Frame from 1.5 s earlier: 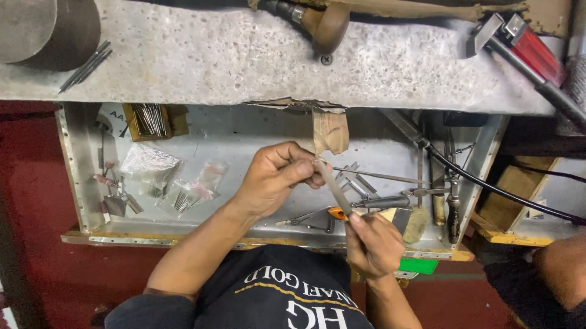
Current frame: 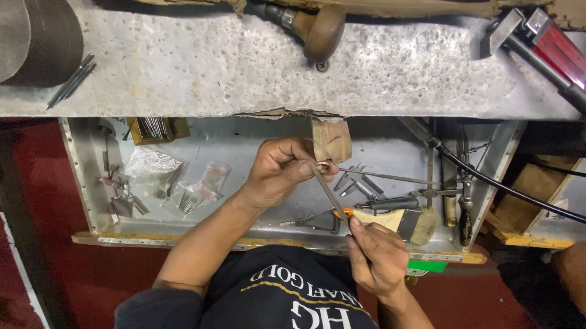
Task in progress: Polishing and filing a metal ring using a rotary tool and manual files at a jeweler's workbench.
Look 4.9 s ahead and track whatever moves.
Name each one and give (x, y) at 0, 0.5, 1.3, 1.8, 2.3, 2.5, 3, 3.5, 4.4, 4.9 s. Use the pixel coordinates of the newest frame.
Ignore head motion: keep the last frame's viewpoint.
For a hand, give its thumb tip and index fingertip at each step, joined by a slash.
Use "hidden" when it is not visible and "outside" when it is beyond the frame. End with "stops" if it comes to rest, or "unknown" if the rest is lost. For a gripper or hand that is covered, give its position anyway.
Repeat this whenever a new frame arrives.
long steel hand file: (334, 200) (330, 187) (331, 189) (329, 186) (331, 189) (329, 186) (330, 184) (331, 187) (354, 191) (413, 133)
small metal ring: (321, 167) (323, 166) (324, 166) (325, 166) (325, 165) (324, 165) (325, 165) (325, 165) (321, 165) (335, 224)
left hand: (311, 169)/(314, 168) (313, 167)/(313, 167) (314, 168)/(313, 166) (315, 168)/(314, 166) (315, 168)/(314, 164) (314, 168)/(315, 165) (316, 167)/(318, 167) (314, 168)/(315, 165) (315, 172)/(312, 165) (339, 239)/(333, 227)
right hand: (350, 234)/(354, 220) (350, 227)/(354, 213) (352, 231)/(355, 214) (351, 223)/(355, 209) (353, 231)/(357, 213) (350, 227)/(355, 212) (351, 225)/(356, 210) (351, 228)/(356, 212) (361, 223)/(367, 209) (361, 192)/(362, 183)

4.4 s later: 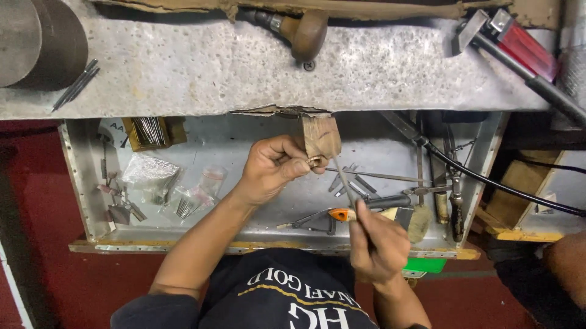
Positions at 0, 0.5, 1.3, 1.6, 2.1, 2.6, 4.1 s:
long steel hand file: (347, 187) (398, 129) (376, 139) (368, 141) (333, 193) (328, 200) (328, 193)
small metal ring: (314, 163) (328, 214) (328, 213) (326, 204) (313, 170) (317, 168) (322, 164)
left hand: (308, 169)/(306, 162) (332, 228)/(326, 217) (337, 233)/(320, 216) (331, 218)/(323, 207) (305, 170)/(308, 169) (308, 172)/(308, 170) (310, 168)/(313, 164)
right hand: (354, 218)/(360, 203) (353, 186)/(353, 178) (336, 202)/(344, 193) (334, 195)/(340, 187) (343, 229)/(347, 219) (343, 236)/(348, 226) (340, 229)/(347, 220)

